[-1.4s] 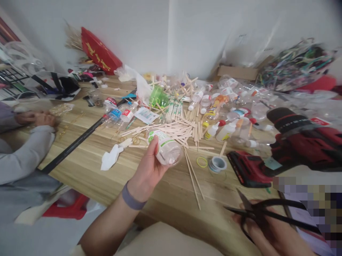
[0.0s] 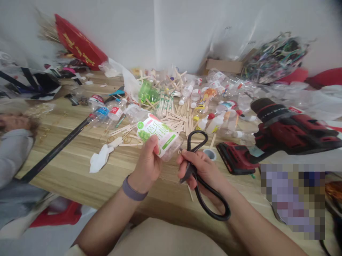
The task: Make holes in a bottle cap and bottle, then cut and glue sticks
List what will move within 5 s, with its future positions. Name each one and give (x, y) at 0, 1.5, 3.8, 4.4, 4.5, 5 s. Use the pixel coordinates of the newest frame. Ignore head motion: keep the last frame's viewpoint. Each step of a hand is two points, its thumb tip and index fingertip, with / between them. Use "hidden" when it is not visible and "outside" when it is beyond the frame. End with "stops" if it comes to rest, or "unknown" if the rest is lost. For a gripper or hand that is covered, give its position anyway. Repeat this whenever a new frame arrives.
black scissors: (197, 171) (189, 164) hidden (190, 170) (179, 179) (195, 203)
left hand: (155, 132)/(158, 141) (155, 137)/(165, 126) (163, 129)/(162, 128) (158, 128)/(159, 127) (161, 129)/(158, 127) (153, 134)/(168, 128)
right hand: (180, 150)/(175, 166) (184, 152)/(177, 149) unknown

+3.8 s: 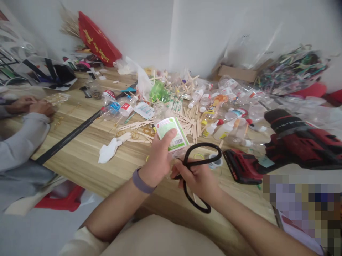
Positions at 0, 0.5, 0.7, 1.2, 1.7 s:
black scissors: hidden (198, 171) (185, 179) (202, 203) (207, 167)
left hand: (177, 128)/(174, 128) (173, 127)/(172, 126) (174, 128)/(170, 126) (171, 131)/(182, 127) unknown

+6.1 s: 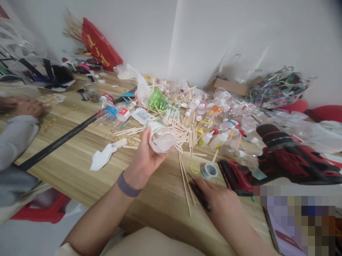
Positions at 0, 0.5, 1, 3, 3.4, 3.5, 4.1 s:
clear plastic bottle with green and white label: (159, 136) (171, 144) (175, 149) (164, 163) (166, 178) (168, 180) (169, 163)
black scissors: (198, 192) (182, 178) (188, 181) (187, 163) (194, 171) (197, 174) (214, 193)
left hand: (148, 126)/(159, 127) (163, 134)/(172, 134) (171, 138)/(174, 146) (152, 157)/(173, 157) (151, 169)/(178, 171) (149, 167)/(180, 167) (160, 154)/(165, 153)
right hand: (194, 186)/(192, 186) (190, 176)/(191, 169) (202, 169)/(192, 159) (182, 171)/(192, 157) (177, 184)/(174, 164) (174, 185)/(179, 162) (204, 190)/(208, 176)

